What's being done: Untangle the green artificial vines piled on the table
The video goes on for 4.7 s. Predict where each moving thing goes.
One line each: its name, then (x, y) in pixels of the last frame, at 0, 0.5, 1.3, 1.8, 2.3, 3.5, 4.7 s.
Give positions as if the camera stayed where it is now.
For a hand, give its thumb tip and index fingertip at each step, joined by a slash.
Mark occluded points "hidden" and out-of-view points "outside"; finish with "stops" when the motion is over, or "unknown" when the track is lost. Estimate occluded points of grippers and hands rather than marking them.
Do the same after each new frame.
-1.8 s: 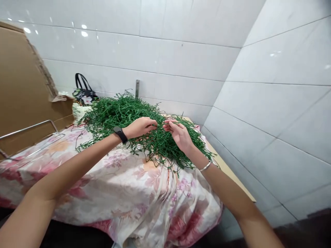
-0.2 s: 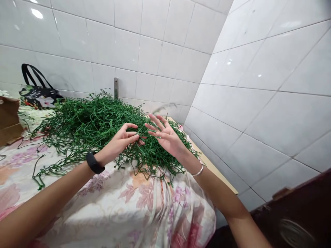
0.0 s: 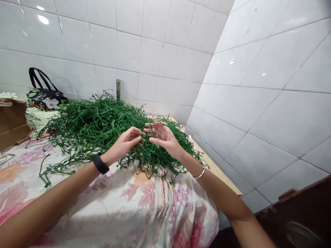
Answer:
green artificial vine sprig: (152, 130) (152, 135) (147, 137) (147, 138) (146, 139) (143, 138) (147, 141)
left hand: (145, 135)/(144, 131) (145, 137)/(145, 134) (145, 137)/(146, 137) (146, 141)/(150, 134) (146, 141)/(148, 138) (144, 137)/(143, 131) (145, 142)/(148, 139)
right hand: (154, 135)/(154, 123) (149, 140)/(149, 131) (154, 136)/(148, 131) (151, 139)/(148, 138) (150, 140)/(145, 133) (166, 123)/(168, 119) (147, 143)/(146, 142)

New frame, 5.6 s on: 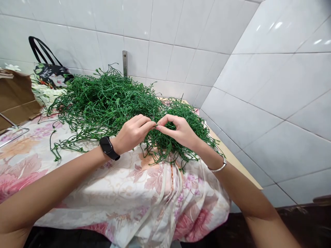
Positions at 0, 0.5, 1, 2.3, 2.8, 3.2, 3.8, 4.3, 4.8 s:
green artificial vine sprig: (156, 127) (155, 127) (156, 128) (153, 116) (158, 126) (158, 130) (157, 133) (154, 126) (152, 115)
left hand: (152, 128)/(155, 126) (151, 127)/(153, 126) (153, 129)/(151, 130) (149, 117)/(156, 112) (154, 127)/(161, 119) (155, 132)/(157, 129) (154, 132)/(152, 133) (150, 125)/(147, 131) (148, 114)/(154, 112)
right hand: (158, 128)/(160, 129) (159, 126)/(155, 126) (158, 128)/(160, 132) (171, 112)/(168, 111) (156, 129)/(159, 127) (158, 131)/(161, 132) (159, 131)/(162, 135) (168, 119)/(168, 126) (184, 105)/(181, 103)

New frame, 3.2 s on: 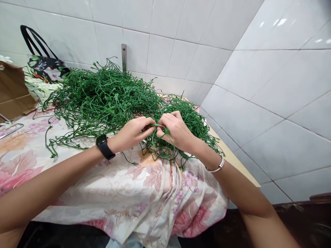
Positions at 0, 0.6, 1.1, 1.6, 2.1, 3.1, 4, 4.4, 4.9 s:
green artificial vine sprig: (158, 127) (157, 130) (154, 123) (153, 111) (163, 122) (158, 124) (159, 132) (158, 131) (161, 130)
left hand: (155, 129)/(157, 126) (154, 129)/(152, 130) (150, 122)/(147, 127) (149, 110)/(154, 109) (153, 121)/(164, 112) (153, 126)/(155, 125) (155, 130)/(151, 134) (154, 126)/(154, 129) (156, 127)/(154, 134)
right hand: (158, 128)/(162, 129) (159, 128)/(162, 132) (169, 115)/(169, 122) (185, 101)/(183, 100) (157, 126)/(157, 124) (157, 124)/(157, 119) (159, 132)/(163, 134) (160, 131)/(159, 133) (155, 132)/(162, 136)

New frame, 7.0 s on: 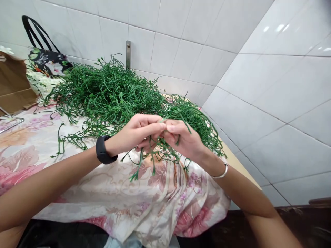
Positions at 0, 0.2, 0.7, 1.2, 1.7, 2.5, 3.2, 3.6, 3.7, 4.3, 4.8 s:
green artificial vine sprig: (160, 131) (166, 119) (166, 122) (165, 143) (165, 144) (178, 110) hidden hidden hidden hidden hidden
green artificial vine sprig: hidden hidden hidden hidden hidden hidden (146, 97) (149, 68) (141, 55) (154, 103) (158, 114)
left hand: (166, 124)/(156, 135) (168, 122)/(168, 114) (160, 127)/(164, 124) (170, 137)/(157, 145) (170, 137)/(158, 147) (150, 112)/(162, 105) (150, 106)/(155, 85) (146, 97)/(142, 67) (144, 94)/(137, 62) (157, 118)/(165, 100) (163, 129)/(167, 109)
right hand: (167, 126)/(174, 137) (170, 118)/(170, 129) (168, 121)/(173, 131) (170, 132)/(180, 138) (170, 135)/(181, 140) (180, 109)/(174, 112) (183, 107)/(180, 100) (185, 108)/(181, 99) (185, 108)/(180, 100) (166, 124)/(165, 115) (166, 124)/(163, 119)

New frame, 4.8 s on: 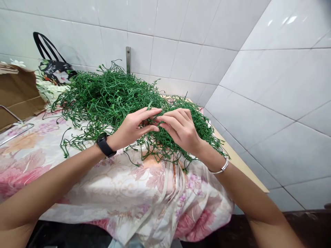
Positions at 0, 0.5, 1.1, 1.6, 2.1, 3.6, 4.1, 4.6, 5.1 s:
green artificial vine sprig: (154, 116) (155, 121) (155, 122) (157, 122) stops
left hand: (159, 129)/(163, 111) (159, 134)/(159, 125) (156, 130)/(156, 126) (156, 132)/(152, 131) (157, 132)/(150, 133) (159, 132)/(169, 116) (159, 126)/(157, 126) (156, 130)/(155, 128) (156, 130)/(155, 129)
right hand: (162, 125)/(159, 121) (161, 128)/(161, 127) (157, 131)/(161, 127) (159, 130)/(162, 131) (159, 130)/(162, 134) (162, 124)/(162, 125) (164, 123)/(163, 122) (160, 128)/(161, 129) (158, 132)/(160, 130)

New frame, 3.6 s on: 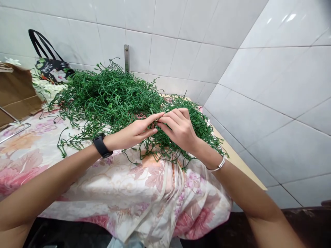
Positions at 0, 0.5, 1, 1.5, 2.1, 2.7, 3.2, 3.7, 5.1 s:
green artificial vine sprig: (157, 122) (157, 120) (155, 121) (156, 122) (156, 122) (157, 125) (159, 126) (158, 127) (152, 115)
left hand: (158, 131)/(167, 114) (158, 125)/(155, 125) (154, 129)/(154, 127) (154, 129)/(154, 128) (154, 127)/(155, 130) (157, 130)/(154, 132) (157, 129)/(154, 133) (156, 128)/(155, 131) (142, 122)/(153, 112)
right hand: (160, 123)/(161, 124) (163, 122)/(161, 121) (158, 127)/(160, 128) (157, 131)/(158, 129) (166, 125)/(157, 128) (160, 128)/(164, 134) (160, 127)/(169, 137) (161, 127)/(165, 130) (176, 106)/(176, 95)

